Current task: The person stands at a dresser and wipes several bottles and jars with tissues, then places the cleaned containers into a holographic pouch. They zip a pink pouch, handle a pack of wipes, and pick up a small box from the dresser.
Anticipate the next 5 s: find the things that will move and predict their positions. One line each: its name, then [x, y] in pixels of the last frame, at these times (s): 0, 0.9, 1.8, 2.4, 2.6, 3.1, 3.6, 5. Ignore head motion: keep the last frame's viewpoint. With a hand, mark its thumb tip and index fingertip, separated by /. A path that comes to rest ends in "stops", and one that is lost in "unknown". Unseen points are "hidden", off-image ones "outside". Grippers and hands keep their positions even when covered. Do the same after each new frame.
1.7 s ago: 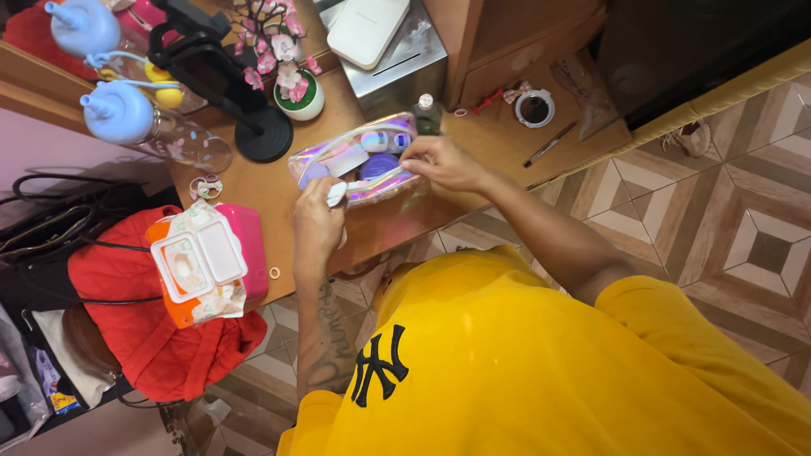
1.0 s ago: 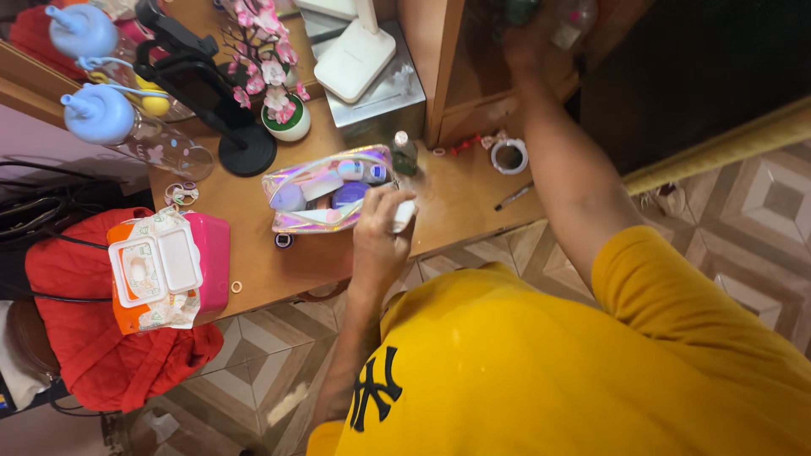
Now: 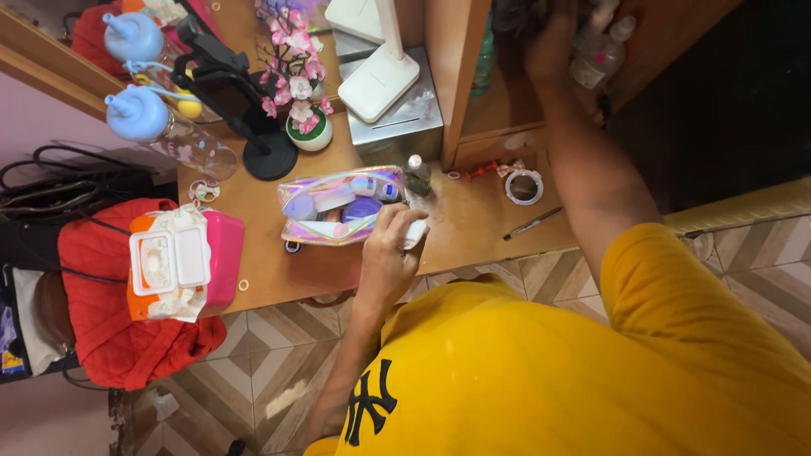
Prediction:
crumpled white wipe: [416, 233] [379, 179] [244, 241] [177, 226] [239, 246] [262, 248] [228, 219] [207, 242]
clear spray bottle with white top: hidden [395, 166] [246, 227] [230, 267] [240, 296] [243, 239] [237, 255] [209, 257]
left hand: [425, 230]/[423, 212] [369, 157]/[378, 132] [266, 247]/[236, 220] [162, 242]/[181, 213] [235, 237]/[262, 225] [267, 250]/[278, 232] [231, 228]/[233, 209] [196, 237]/[211, 237]

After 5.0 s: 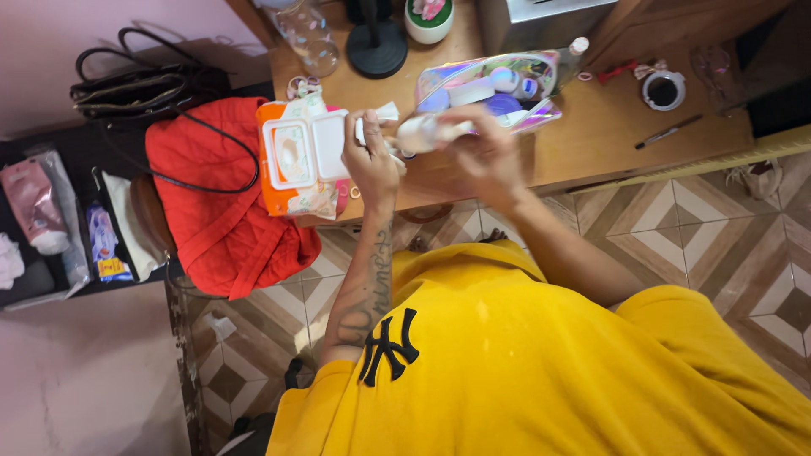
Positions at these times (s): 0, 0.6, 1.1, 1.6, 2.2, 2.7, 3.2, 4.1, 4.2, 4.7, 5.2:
holographic pouch: [492, 92] [503, 101] [506, 101] [495, 102] [476, 112] stops
crumpled white wipe: [378, 127] [487, 142] [495, 142] [553, 121] [673, 123] [684, 148] [680, 139] outside [700, 36] [602, 70] [485, 26]
clear spray bottle with white top: [431, 130] [535, 102] [526, 108] [517, 115] [502, 121] stops
small pale blue bottle: hidden hidden hidden hidden hidden hidden hidden [666, 89] [664, 104] [603, 18] [554, 40]
left hand: [369, 119]/[380, 122] [493, 151]/[498, 135] [494, 144]/[498, 134] [543, 145]/[548, 125] [672, 132]/[687, 104] [693, 155]/[702, 129] [693, 144]/[693, 116] [707, 17]/outside [682, 69]/[732, 1] [612, 73]/[619, 31] outside/[494, 22]
right hand: [451, 138]/[452, 114] [538, 106]/[536, 90] [532, 106]/[533, 96] [564, 119]/[555, 83] outside unknown

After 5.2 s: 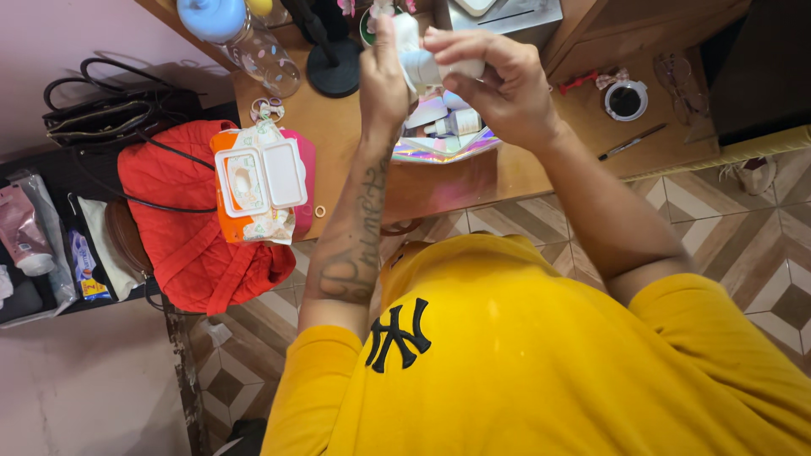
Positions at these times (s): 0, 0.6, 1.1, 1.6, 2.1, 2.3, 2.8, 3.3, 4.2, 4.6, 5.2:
holographic pouch: [444, 127] [444, 127] [444, 127] [430, 113] [436, 118] [433, 122] [443, 143] [439, 139] [445, 129] [450, 126] [453, 127]
crumpled white wipe: [405, 48] [358, 142] [363, 146] [394, 129] [431, 108] [340, 132] [409, 210] [378, 194] [584, 148] [552, 121] [552, 121]
small pale blue bottle: [444, 67] [418, 120] [459, 86] [459, 101] [456, 102] [468, 108] [478, 116] stops
left hand: [383, 24]/[416, 44] [367, 144]/[361, 132] [366, 140]/[364, 140] [442, 127]/[445, 123] [424, 112]/[435, 97] [365, 124]/[371, 103] [422, 197]/[421, 183] [390, 177]/[389, 171] [560, 166]/[560, 145] [530, 149]/[519, 126] [523, 131]/[512, 123]
right hand: [445, 86]/[440, 62] [431, 115]/[440, 106] [471, 88]/[469, 72] [470, 110]/[464, 94] [462, 113]/[447, 89] [480, 118]/[474, 101] [483, 168]/[499, 96] [478, 147]/[486, 97] [567, 146]/[566, 134] [543, 157]/[550, 126] [539, 127]/[530, 116]

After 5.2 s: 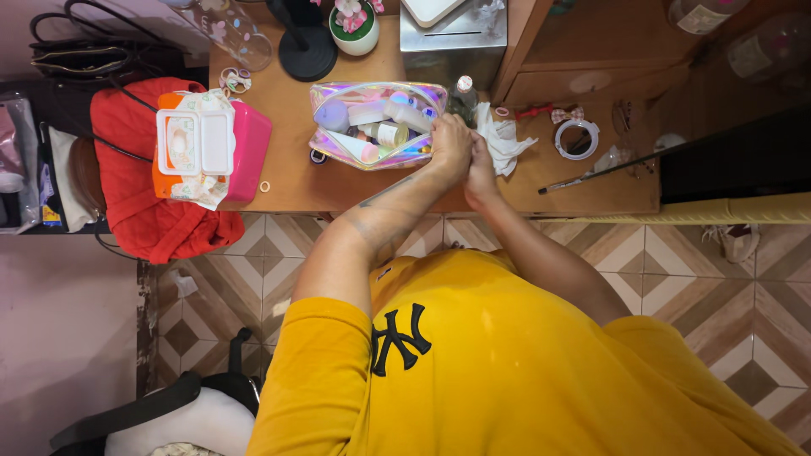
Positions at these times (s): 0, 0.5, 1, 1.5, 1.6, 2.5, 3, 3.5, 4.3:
holographic pouch: [378, 124] [378, 128] [375, 125] [376, 124] [375, 124] [353, 125] [328, 114] [287, 117] [333, 130]
left hand: [458, 143]/[450, 133] [455, 137]/[453, 136] [454, 145]/[453, 134] [454, 134]/[454, 130] [455, 135]/[455, 130] [329, 108]/[327, 108] [289, 98]/[288, 99] [314, 120]/[315, 120] [311, 103]/[326, 92]
right hand: [466, 139]/[460, 127] [466, 134]/[452, 126] [454, 137]/[460, 126] [454, 146]/[465, 128] [450, 144]/[456, 127] [428, 142]/[428, 131] [347, 120]/[343, 111] [349, 123]/[349, 110] [433, 139]/[422, 123]

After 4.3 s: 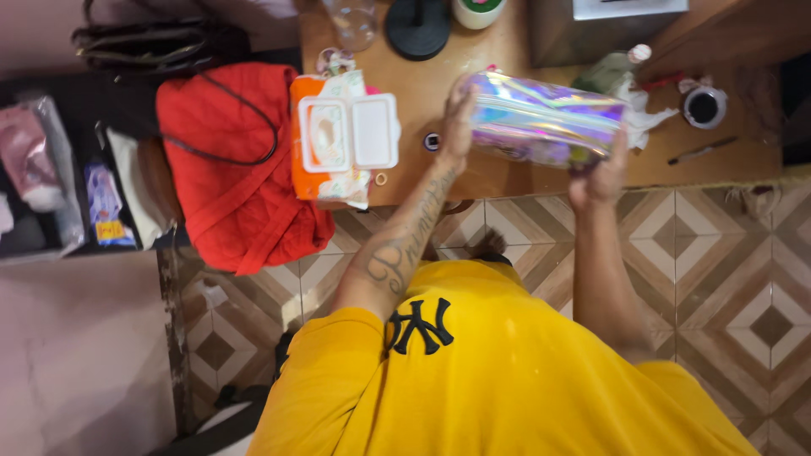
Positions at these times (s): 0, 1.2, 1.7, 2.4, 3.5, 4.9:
holographic pouch: [542, 120] [101, 270] [113, 178] [163, 174] [114, 193] [110, 126]
blue packet with yellow label: [106, 205] [106, 205] [106, 205] [96, 162] [16, 116] [16, 116]
left hand: [474, 85]/[474, 70] [138, 335]/[51, 335] [73, 249]/[5, 242] [107, 175]/[87, 169] [116, 195]/[116, 189] [154, 163]/[123, 136]
right hand: [629, 129]/[609, 110] [142, 180]/[124, 168] [119, 181]/[128, 180] [183, 149]/[187, 150] [131, 179]/[150, 168] [264, 187]/[269, 173]

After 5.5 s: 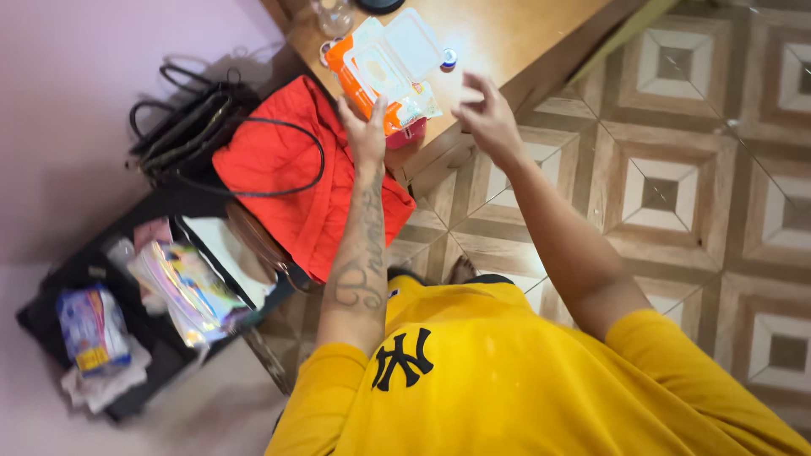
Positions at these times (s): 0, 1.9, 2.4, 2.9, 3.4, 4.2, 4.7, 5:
crumpled white wipe: hidden outside outside outside outside [592, 17] [476, 76] outside
orange wipes pack with white lid: [380, 79] [282, 194] [309, 199] stops
pink zip case: [405, 134] [369, 115] [412, 75] [550, 26] [572, 8] outside [549, 31] [564, 19]
left hand: [381, 98]/[346, 91] [321, 149]/[272, 148] [410, 97]/[368, 57] [537, 43]/outside [542, 24]/outside [593, 28]/outside [451, 66]/[435, 58] [531, 0]/outside
right hand: [454, 107]/[466, 76] [370, 121]/[388, 74] [431, 92]/[437, 34] [549, 43]/[568, 0] [594, 15]/outside [570, 73]/[568, 57] [537, 9]/[513, 28] outside

